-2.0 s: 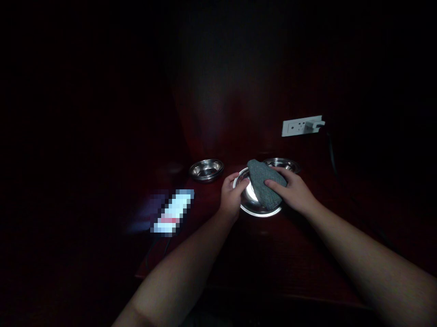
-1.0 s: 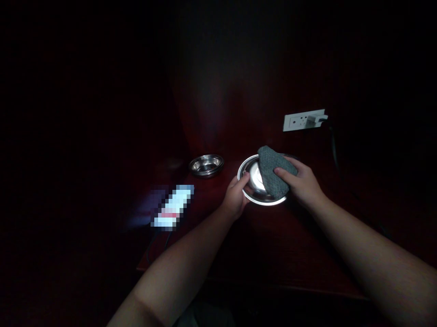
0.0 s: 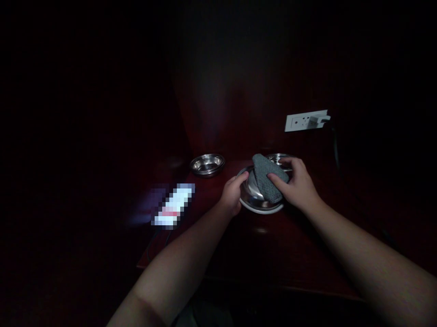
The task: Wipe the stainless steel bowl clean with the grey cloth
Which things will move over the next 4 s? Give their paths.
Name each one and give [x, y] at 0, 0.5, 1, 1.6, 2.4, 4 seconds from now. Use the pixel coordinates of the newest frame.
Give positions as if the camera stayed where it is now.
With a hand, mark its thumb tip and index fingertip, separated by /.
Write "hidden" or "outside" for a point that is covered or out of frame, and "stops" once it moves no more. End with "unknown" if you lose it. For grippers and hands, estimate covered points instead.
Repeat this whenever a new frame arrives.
deep stainless steel bowl: [262, 190] [256, 192] [260, 194] [263, 205] [270, 213] [264, 209]
grey cloth: [269, 178] [260, 180] [275, 166] [282, 170] [272, 166] [275, 169]
left hand: [249, 173]/[251, 173] [242, 171]/[249, 173] [249, 174]/[251, 177] [256, 176]/[258, 186] [259, 178]/[255, 184] [250, 176]/[245, 178]
right hand: [269, 175]/[277, 163] [269, 200]/[259, 170] [281, 168]/[278, 175] [287, 168]/[286, 167] [277, 166]/[272, 168] [288, 164]/[297, 159]

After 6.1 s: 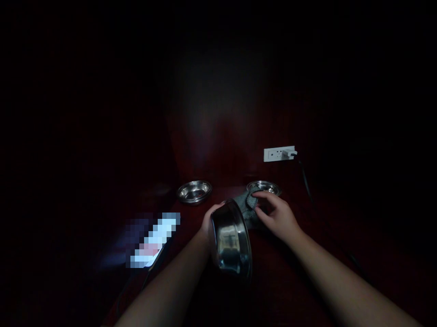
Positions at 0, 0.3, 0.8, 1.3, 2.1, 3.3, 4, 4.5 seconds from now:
deep stainless steel bowl: [231, 240] [233, 244] [239, 255] [244, 249] [251, 239] [256, 247] [256, 251] [255, 251]
grey cloth: [249, 207] [251, 209] [256, 203] [258, 207] [261, 203] [256, 206] [258, 209] [259, 209]
left hand: [230, 203]/[229, 210] [231, 206]/[229, 213] [234, 211]/[237, 210] unknown
right hand: [257, 207]/[252, 197] [261, 203]/[260, 202] [262, 204]/[271, 209] [262, 202]/[273, 206] [263, 208]/[269, 207] [268, 204]/[268, 206] [256, 208]/[251, 206] [263, 208]/[264, 205]

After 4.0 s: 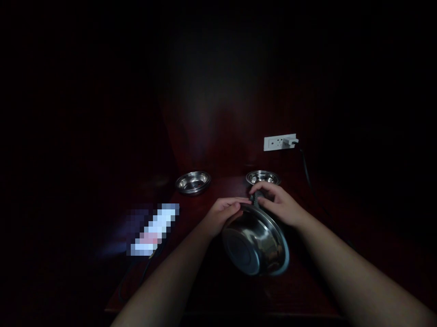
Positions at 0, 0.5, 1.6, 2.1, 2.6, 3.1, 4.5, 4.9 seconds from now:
deep stainless steel bowl: [255, 240] [254, 240] [248, 230] [250, 242] [249, 234] [247, 241] [236, 220] [233, 211]
grey cloth: [257, 199] [259, 199] [267, 193] [264, 198] [262, 196] [268, 207] [245, 192] [257, 198]
left hand: [242, 205]/[251, 203] [242, 204]/[251, 201] [230, 193]/[238, 190] [238, 200]/[245, 198] [234, 196]/[239, 195] [237, 200]/[240, 179] [220, 187]/[227, 191] [213, 185]/[218, 187]
right hand: [255, 199]/[250, 196] [262, 198]/[264, 195] [278, 175]/[286, 180] [274, 178]/[279, 184] [271, 177]/[278, 182] [265, 183]/[264, 184] [249, 201]/[247, 196] [259, 189]/[261, 188]

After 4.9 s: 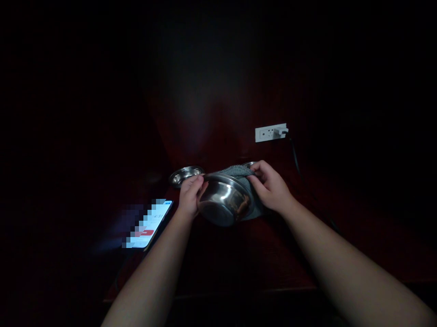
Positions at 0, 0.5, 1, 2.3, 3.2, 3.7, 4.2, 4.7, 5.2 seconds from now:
deep stainless steel bowl: [224, 200] [224, 196] [224, 201] [238, 202] [235, 199] [233, 200] [232, 195] stops
grey cloth: [247, 185] [256, 198] [257, 191] [270, 168] [236, 201] [235, 202] [237, 196] stops
left hand: [203, 176]/[209, 178] [206, 177]/[208, 177] [210, 177]/[211, 172] [220, 181]/[224, 186] [221, 180]/[231, 180] [225, 180]/[232, 177] [234, 193]/[234, 178] [231, 188]/[232, 177] [232, 187]/[235, 178]
right hand: [248, 177]/[250, 176] [245, 178]/[246, 175] [256, 172]/[253, 169] [280, 155]/[270, 163] [238, 189]/[233, 180] [242, 200]/[222, 200] [237, 199]/[231, 178] [234, 212]/[232, 170] [237, 193]/[238, 166]

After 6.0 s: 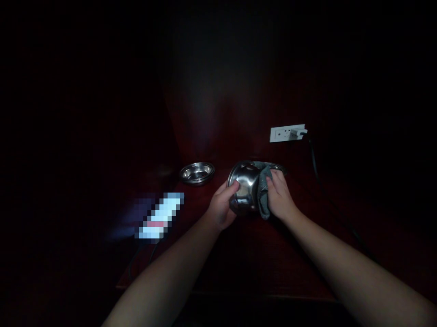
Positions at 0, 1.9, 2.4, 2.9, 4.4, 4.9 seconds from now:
deep stainless steel bowl: [246, 188] [254, 217] stops
grey cloth: [265, 191] hidden [272, 187] [269, 188] [253, 188] [254, 185]
left hand: [239, 182]/[243, 177] [234, 191]/[238, 199] [237, 188]/[241, 197] [240, 186]/[245, 189] [228, 177]/[230, 177] [216, 174]/[220, 177]

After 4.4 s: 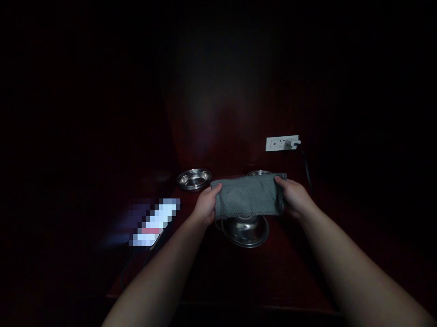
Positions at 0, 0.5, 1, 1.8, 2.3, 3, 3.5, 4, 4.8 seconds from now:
deep stainless steel bowl: [245, 224] [245, 224] [245, 224] [245, 224] [245, 224] [245, 224] [245, 224] [247, 224] [250, 215]
grey cloth: [249, 196] [249, 193] [249, 191] [249, 203] [244, 202] [248, 213] [249, 205] [253, 197] [257, 197]
left hand: [224, 185]/[226, 185] [213, 181]/[216, 184] unknown
right hand: [271, 179]/[271, 182] [276, 180]/[274, 180] [277, 179]/[274, 178] [255, 186]/[244, 191] [248, 200]/[242, 181] [252, 193]/[249, 188] [258, 183]/[256, 189] [254, 194]/[253, 199] [249, 199]/[252, 197]

